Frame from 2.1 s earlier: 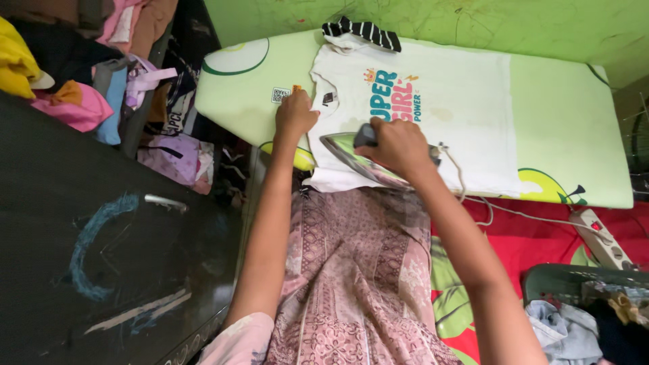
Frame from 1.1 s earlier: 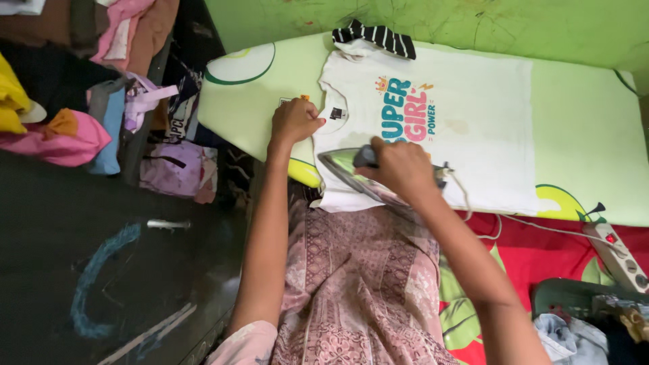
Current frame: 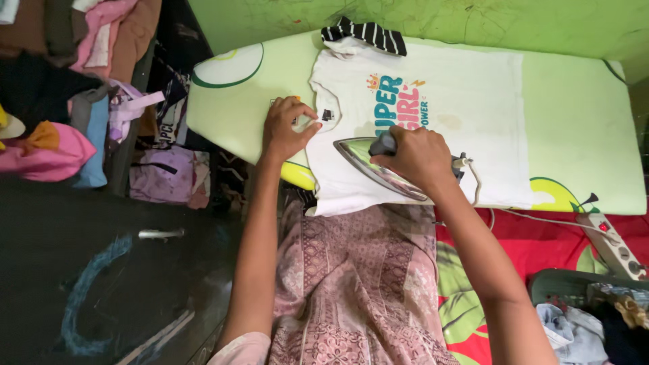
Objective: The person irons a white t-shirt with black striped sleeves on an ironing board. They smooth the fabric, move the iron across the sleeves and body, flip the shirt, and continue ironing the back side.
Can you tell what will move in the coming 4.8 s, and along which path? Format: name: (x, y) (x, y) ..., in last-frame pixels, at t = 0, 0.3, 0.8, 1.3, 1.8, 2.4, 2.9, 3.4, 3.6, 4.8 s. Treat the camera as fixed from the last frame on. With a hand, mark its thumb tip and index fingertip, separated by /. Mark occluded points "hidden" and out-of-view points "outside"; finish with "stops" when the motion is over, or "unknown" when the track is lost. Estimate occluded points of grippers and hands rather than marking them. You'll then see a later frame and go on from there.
green and grey clothes iron: (396, 166) (358, 166) (373, 183) (382, 180) (358, 118) (352, 98) (349, 97) (369, 122) (390, 164) outside
white t-shirt with black striped sleeves: (422, 124) (422, 124) (422, 124) (422, 124) (422, 124) (422, 124) (422, 124) (422, 124) (422, 124) (432, 138)
left hand: (317, 125)/(311, 121) (317, 112)/(308, 125) (321, 102)/(305, 112) (327, 120)/(307, 118) (324, 119)/(312, 118) (325, 124)/(311, 119) (322, 124)/(312, 124) (321, 123)/(311, 121) (322, 123)/(317, 114) (551, 217)/(568, 208)
right hand: (370, 164)/(389, 142) (338, 170)/(355, 147) (353, 185)/(371, 162) (370, 164)/(392, 145) (350, 88)/(366, 69) (342, 76)/(356, 54) (342, 75)/(355, 49) (365, 99)/(377, 80) (384, 146)/(397, 123) (647, 223)/outside

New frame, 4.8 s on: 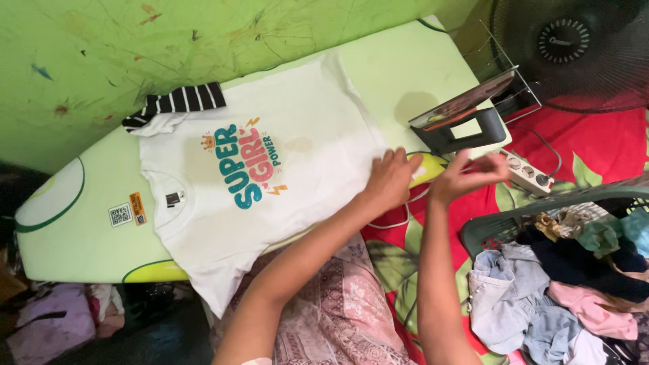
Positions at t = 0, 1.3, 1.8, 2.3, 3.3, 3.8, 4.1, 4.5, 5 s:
green and grey clothes iron: (461, 115) (470, 123) (355, 166) (353, 164) (316, 183) (356, 163) (347, 173) (322, 135) (322, 180)
white t-shirt with black striped sleeves: (266, 160) (279, 163) (250, 164) stops
left hand: (404, 175)/(411, 161) (366, 195)/(362, 173) (319, 227)/(329, 216) (273, 242)/(274, 232) (250, 257)/(257, 240) (272, 187)/(266, 172) (276, 186)/(255, 159) stops
right hand: (465, 147)/(480, 151) (466, 136)/(480, 136) (339, 168)/(352, 144) (332, 175)/(353, 149) (292, 196)/(314, 167) (328, 162)/(360, 146) (322, 179)/(349, 155) (294, 127)/(324, 110) (303, 162)/(326, 149)

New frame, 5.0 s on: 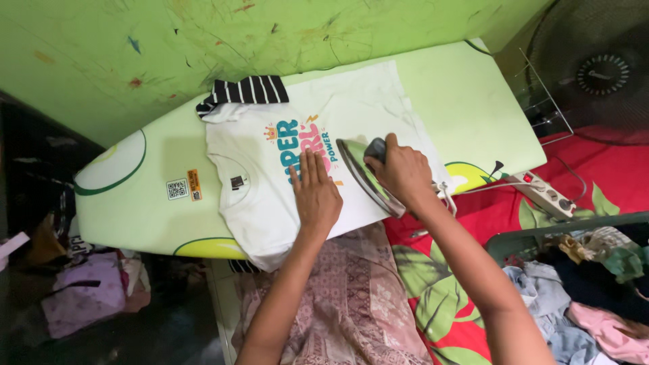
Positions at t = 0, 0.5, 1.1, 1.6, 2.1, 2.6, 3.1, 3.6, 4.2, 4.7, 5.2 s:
green and grey clothes iron: (380, 177) (351, 152) (398, 124) (428, 127) (408, 101) (413, 96) (380, 96) (333, 98) (290, 106) (276, 106) (277, 100)
left hand: (330, 180)/(315, 155) (329, 179)/(315, 154) (336, 181)/(320, 154) (379, 176)/(359, 148) (377, 174)/(356, 146) (291, 104)/(281, 91) (249, 81)/(251, 78) (231, 110)/(184, 90) (212, 106)/(190, 96) (220, 135)/(192, 130) (223, 150)/(201, 144)
right hand: (366, 158)/(389, 148) (340, 129)/(360, 118) (387, 102)/(409, 92) (417, 107)/(442, 98) (390, 88)/(418, 75) (396, 84)/(423, 75) (356, 93)/(383, 78) (307, 99)/(330, 79) (263, 111)/(286, 87) (243, 109)/(265, 82) (244, 104)/(270, 81)

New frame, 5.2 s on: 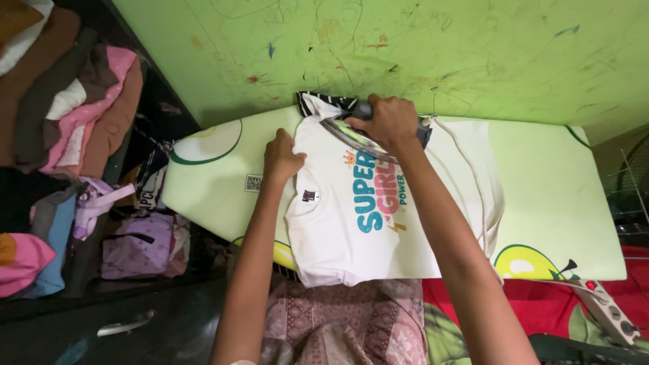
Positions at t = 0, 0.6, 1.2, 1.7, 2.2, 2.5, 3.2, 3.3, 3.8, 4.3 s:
green and grey clothes iron: (372, 130) (361, 127) (401, 136) (441, 155) (489, 164) (449, 205) (446, 222) (441, 236) (508, 241) (492, 243)
left hand: (304, 156)/(289, 144) (300, 158)/(292, 155) (335, 138)/(326, 116) (396, 154)/(378, 128) (399, 156)/(382, 130) (394, 156)/(381, 131) (398, 156)/(407, 144) (398, 156)/(407, 146) (394, 203)/(391, 173) (389, 213)/(383, 182)
right hand: (343, 124)/(372, 111) (332, 121)/(359, 109) (376, 125)/(404, 118) (425, 139)/(455, 136) (472, 142)/(498, 150) (437, 186)/(465, 188) (433, 203)/(459, 203) (427, 218)/(455, 217) (487, 230)/(522, 227) (465, 236)/(497, 230)

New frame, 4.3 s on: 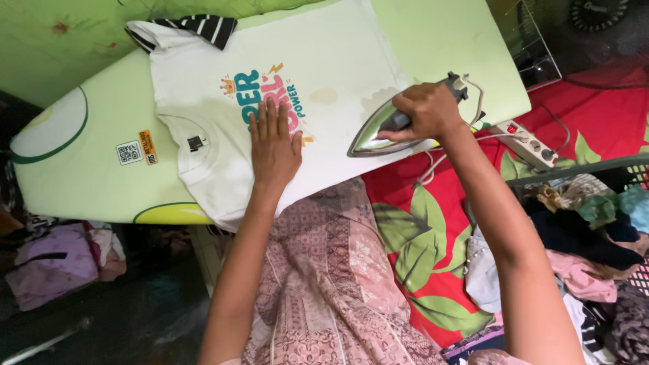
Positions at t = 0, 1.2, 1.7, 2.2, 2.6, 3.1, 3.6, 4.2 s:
green and grey clothes iron: (404, 122) (284, 173) (324, 162) (347, 117) (396, 77) (428, 79) (428, 71) (529, 39)
left hand: (300, 133)/(280, 102) (187, 151)/(166, 156) (231, 139)/(212, 126) (312, 137)/(289, 109) (364, 132)/(342, 102) (380, 130)/(358, 99) (379, 129)/(359, 98) (412, 161)/(412, 125)
right hand: (378, 125)/(405, 107) (274, 169)/(295, 140) (306, 157)/(333, 138) (327, 100)/(358, 89) (368, 58)/(397, 51) (405, 63)/(434, 58) (407, 56)/(433, 46) (539, 39)/(546, 48)

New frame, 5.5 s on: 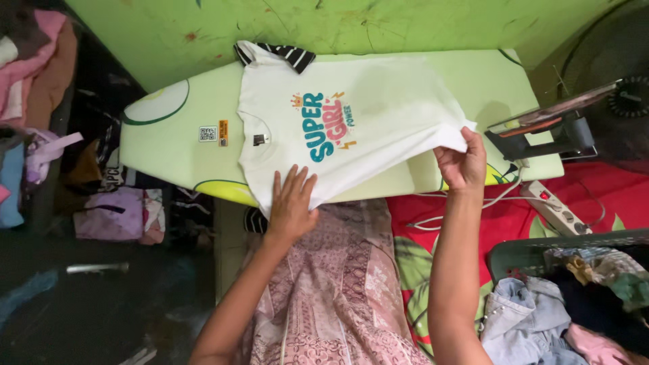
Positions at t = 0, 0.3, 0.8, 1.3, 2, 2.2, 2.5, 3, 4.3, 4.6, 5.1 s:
white t-shirt with black striped sleeves: (345, 118) (346, 113) (341, 162) (364, 224) (394, 139) (368, 129) (354, 132) (349, 135) (353, 113) stops
left hand: (313, 207)/(313, 175) (282, 164)/(276, 145) (275, 167)/(263, 136) (305, 250)/(309, 240) (237, 87)/(250, 49) (271, 46)/(268, 19) (279, 90)/(268, 52) (263, 50)/(247, 39) (326, 129)/(307, 97) (314, 153)/(292, 128) (283, 161)/(268, 163)
right hand: (465, 130)/(454, 120) (488, 128)/(475, 110) (449, 130)/(445, 117) (442, 144)/(440, 139) (646, 95)/(630, 94) (527, 38)/(520, 43) (439, 72)/(450, 63) (436, 71)/(441, 54) (364, 115)/(378, 87) (414, 136)/(434, 118) (461, 157)/(483, 157)

